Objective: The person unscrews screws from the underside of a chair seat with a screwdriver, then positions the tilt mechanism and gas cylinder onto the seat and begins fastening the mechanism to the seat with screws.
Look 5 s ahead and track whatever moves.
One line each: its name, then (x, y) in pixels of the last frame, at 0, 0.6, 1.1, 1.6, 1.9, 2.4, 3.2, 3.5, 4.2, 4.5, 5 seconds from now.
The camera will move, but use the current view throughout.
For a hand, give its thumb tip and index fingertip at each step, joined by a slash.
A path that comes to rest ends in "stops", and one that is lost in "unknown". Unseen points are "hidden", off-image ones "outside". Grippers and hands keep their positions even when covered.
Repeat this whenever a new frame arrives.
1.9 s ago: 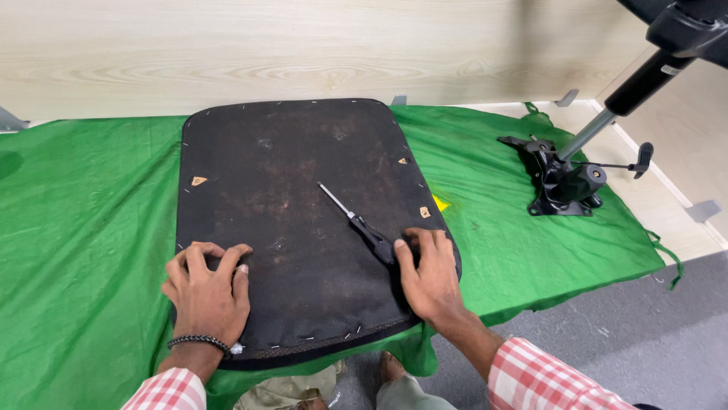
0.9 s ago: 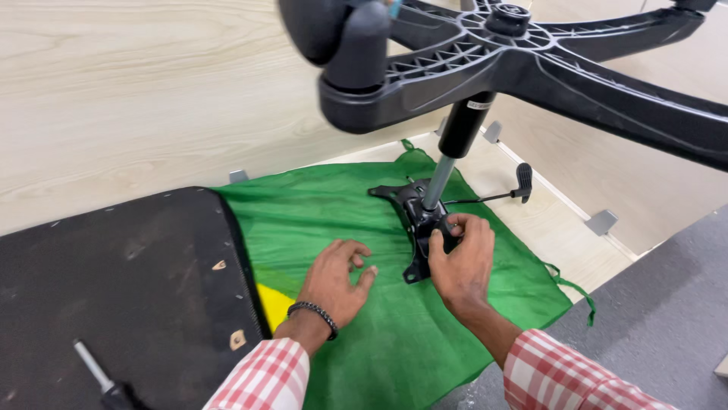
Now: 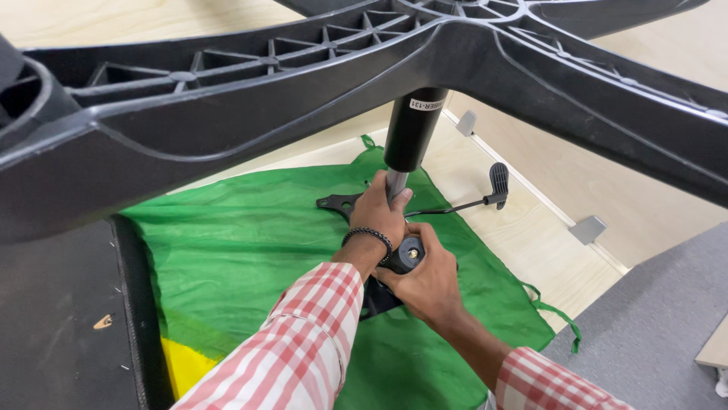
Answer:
tilt mechanism with gas cylinder and star base: (396, 186) (390, 179) (292, 181) outside outside outside outside outside outside outside outside
left hand: (409, 190)/(394, 180) (406, 176)/(389, 172) (314, 178)/(300, 181) (22, 268)/(28, 272) outside outside outside outside outside outside outside
right hand: (374, 270)/(402, 232) (361, 262)/(392, 240) (260, 301)/(301, 271) outside outside outside outside outside outside outside outside

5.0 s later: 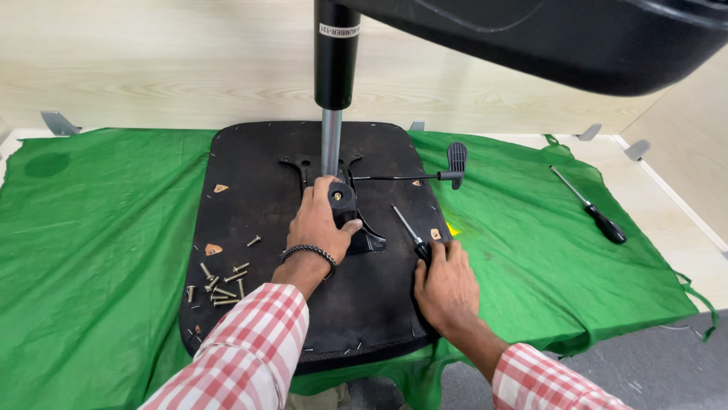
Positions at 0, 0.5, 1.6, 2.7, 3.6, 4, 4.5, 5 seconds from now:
left hand: (364, 224)/(333, 181) (335, 252)/(307, 209) (292, 269)/(287, 253) stops
right hand: (420, 261)/(434, 243) (415, 268)/(428, 245) (376, 259)/(381, 236) stops

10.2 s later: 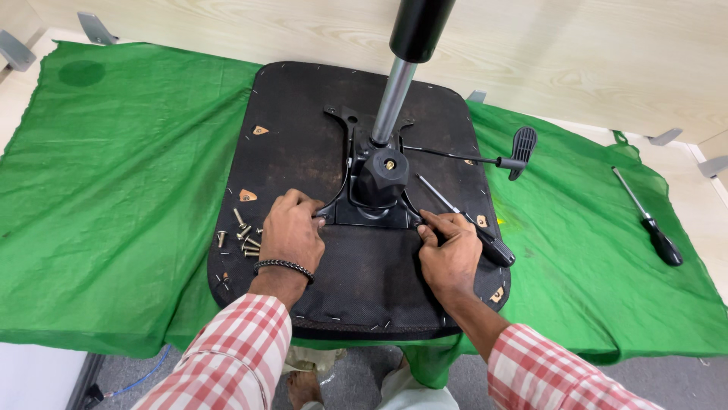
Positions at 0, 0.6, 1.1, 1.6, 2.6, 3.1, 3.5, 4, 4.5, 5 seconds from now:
black-handled screwdriver: (470, 223) (470, 223) (470, 223) (470, 223) (470, 223) (470, 223) (470, 223) (470, 223) (462, 222) (455, 248)
silver screw: hidden hidden hidden hidden (272, 223) (278, 215) (294, 213) (316, 213) stops
left hand: (322, 220)/(321, 208) (322, 219)/(322, 207) (322, 221)/(315, 202) (322, 224)/(321, 210) (277, 231)/(275, 217) (279, 226)/(278, 215) (294, 217)/(294, 210) (318, 218)/(320, 209) (317, 217)/(323, 207) (326, 222)/(321, 202)
right hand: (422, 229)/(421, 213) (422, 228)/(422, 211) (427, 232)/(426, 209) (425, 233)/(426, 212) (421, 246)/(428, 221) (420, 252)/(422, 231) (420, 254)/(422, 233) (417, 256)/(419, 234) (450, 246)/(475, 215) (456, 255)/(472, 246)

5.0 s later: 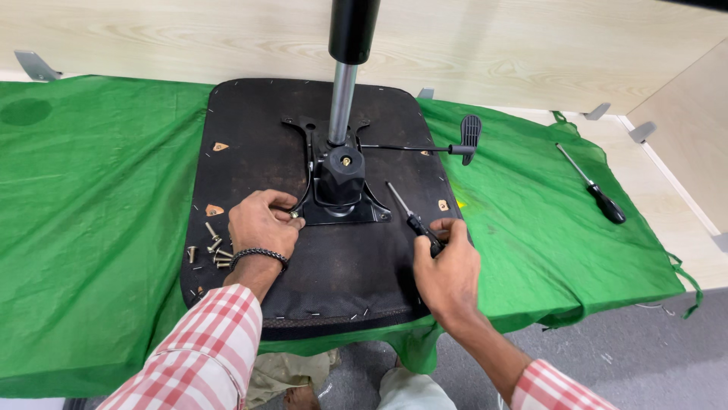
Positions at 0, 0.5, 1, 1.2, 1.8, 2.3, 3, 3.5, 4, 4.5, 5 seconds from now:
black-handled screwdriver: (419, 227) (372, 243) (318, 215) (316, 210) (300, 184) (292, 163) (288, 160) (298, 152) (299, 153) (298, 157) (300, 159)
left hand: (300, 223)/(293, 204) (295, 218)/(296, 206) (294, 217)/(297, 207) (294, 218)/(298, 207) (305, 223)/(300, 213) (307, 215)/(303, 206) stops
right hand: (424, 236)/(439, 226) (379, 252)/(401, 234) (332, 222)/(355, 197) (325, 216)/(350, 190) (309, 168)/(332, 140) (289, 156)/(293, 135) (277, 157)/(268, 108) (278, 150)/(299, 127) (290, 162)/(296, 128) (292, 165)/(275, 104) (277, 160)/(295, 150)

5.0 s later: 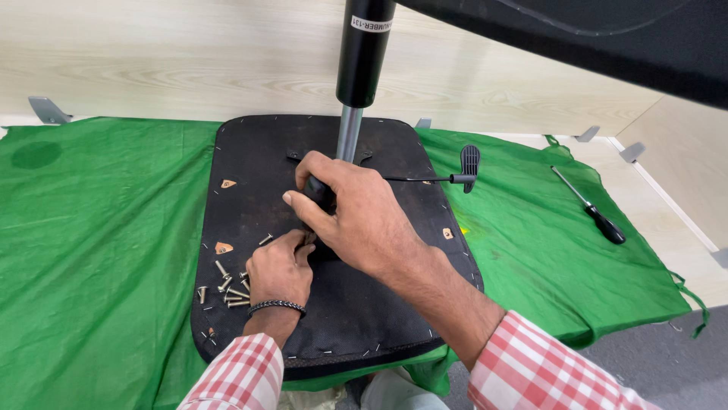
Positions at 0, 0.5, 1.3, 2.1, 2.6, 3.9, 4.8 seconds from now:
right hand: (291, 199)/(308, 189) (291, 211)/(289, 177) (293, 211)/(296, 192) (293, 201)/(295, 179) (281, 205)/(300, 184) (295, 205)/(298, 173) (295, 206)/(302, 178)

